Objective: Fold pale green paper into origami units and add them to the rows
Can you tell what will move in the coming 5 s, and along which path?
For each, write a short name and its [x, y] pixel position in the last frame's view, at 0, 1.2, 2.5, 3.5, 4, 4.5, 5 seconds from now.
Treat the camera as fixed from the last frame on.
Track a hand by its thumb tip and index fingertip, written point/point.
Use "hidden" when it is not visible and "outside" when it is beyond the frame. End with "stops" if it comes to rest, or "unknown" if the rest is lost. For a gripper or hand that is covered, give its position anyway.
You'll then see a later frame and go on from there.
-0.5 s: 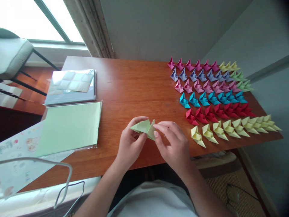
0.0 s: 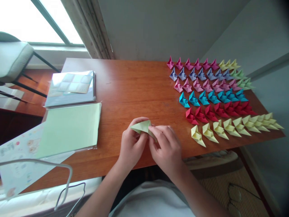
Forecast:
pale green folded paper: [143, 127] [138, 131] [155, 128] [154, 126] [160, 129] [163, 133] [161, 132]
left hand: [148, 131]/[149, 122] [147, 132]/[145, 124] [150, 133]/[145, 112] [157, 134]/[151, 121] [161, 138]/[157, 137] [161, 138]/[159, 141] [161, 138]/[159, 141]
right hand: [153, 135]/[147, 130] [148, 141]/[143, 136] [162, 130]/[157, 123] [163, 130]/[162, 116] [167, 124]/[165, 123] [158, 128]/[157, 130] [162, 122]/[159, 120]

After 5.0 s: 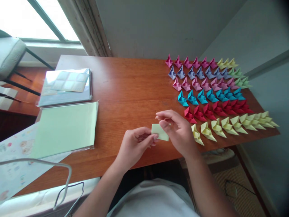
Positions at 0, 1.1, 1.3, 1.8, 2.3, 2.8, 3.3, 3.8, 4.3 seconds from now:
pale green folded paper: [159, 131] [157, 127] [157, 127] [155, 129] [157, 131] [157, 131] [154, 127] [154, 134] [156, 138]
left hand: [160, 137]/[157, 140] [159, 135]/[157, 140] [158, 135]/[156, 139] [154, 130]/[153, 140] [156, 133]/[154, 140] [157, 132]/[153, 140] [155, 130]/[153, 137] [154, 129]/[156, 134] [155, 131]/[155, 138]
right hand: [160, 121]/[157, 119] [163, 121]/[160, 125] [162, 121]/[158, 123] [156, 122]/[155, 125] [154, 125]/[155, 128] [155, 123]/[156, 126] [160, 120]/[158, 123] [154, 125]/[154, 128] [154, 128]/[156, 134]

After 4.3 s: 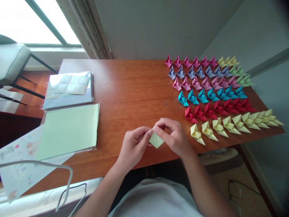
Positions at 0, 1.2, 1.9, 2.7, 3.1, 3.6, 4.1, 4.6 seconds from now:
pale green folded paper: [156, 139] [152, 127] [150, 128] [148, 130] stops
left hand: [155, 132]/[156, 138] [157, 134]/[154, 135] [144, 131]/[146, 129] [143, 134]/[150, 131] [138, 134]/[149, 131] [144, 133]/[148, 133] [138, 133]/[139, 132] [139, 131]/[138, 133]
right hand: [154, 128]/[156, 134] [157, 122]/[154, 122] [155, 126]/[152, 127] [151, 136]/[149, 130] [151, 134]/[149, 133] [150, 135]/[146, 131] [150, 131]/[146, 132] [150, 130]/[147, 133]

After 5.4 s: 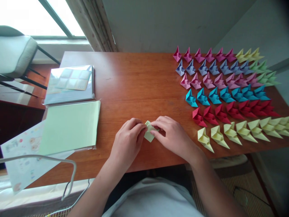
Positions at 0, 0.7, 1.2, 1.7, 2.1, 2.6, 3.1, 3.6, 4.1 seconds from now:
left hand: [146, 129]/[147, 130] [145, 128]/[147, 129] [144, 127]/[146, 124] [145, 126]/[146, 125] [144, 126]/[146, 125] [157, 147]/[156, 130] [172, 157]/[159, 130] [166, 155]/[156, 131] [142, 151]/[143, 133]
right hand: [152, 131]/[150, 130] [157, 127]/[159, 132] [151, 125]/[153, 128] [151, 123]/[152, 126] [149, 121]/[155, 123] [148, 121]/[154, 123] [149, 120]/[154, 124] [166, 137]/[157, 128] [169, 138]/[157, 128]

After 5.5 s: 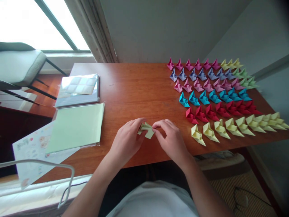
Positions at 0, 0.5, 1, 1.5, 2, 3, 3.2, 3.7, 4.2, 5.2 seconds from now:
left hand: [144, 130]/[146, 122] [151, 129]/[149, 129] [144, 130]/[149, 131] [147, 135]/[151, 134] [149, 130]/[151, 129] [148, 126]/[149, 124] [148, 126]/[149, 124] [146, 129]/[149, 124] [146, 134]/[148, 136] [144, 130]/[144, 133]
right hand: [155, 128]/[153, 131] [152, 133]/[152, 129] [157, 130]/[152, 131] [158, 133]/[153, 132] [157, 128]/[155, 131] [153, 123]/[153, 125] [152, 122]/[152, 124] [152, 124]/[151, 127] [158, 132]/[154, 135] [157, 129]/[157, 132]

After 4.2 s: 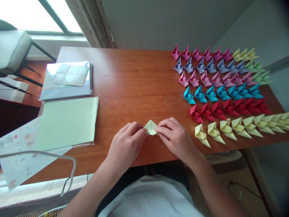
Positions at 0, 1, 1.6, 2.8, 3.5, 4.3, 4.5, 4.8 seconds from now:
left hand: [145, 134]/[147, 135] [143, 129]/[143, 131] [148, 124]/[149, 122] [146, 124]/[150, 120] [167, 149]/[158, 127] [167, 153]/[159, 128] [161, 151]/[152, 129] [162, 150]/[154, 128]
right hand: [159, 131]/[154, 134] [158, 127]/[158, 131] [156, 123]/[159, 128] [152, 118]/[157, 121] stops

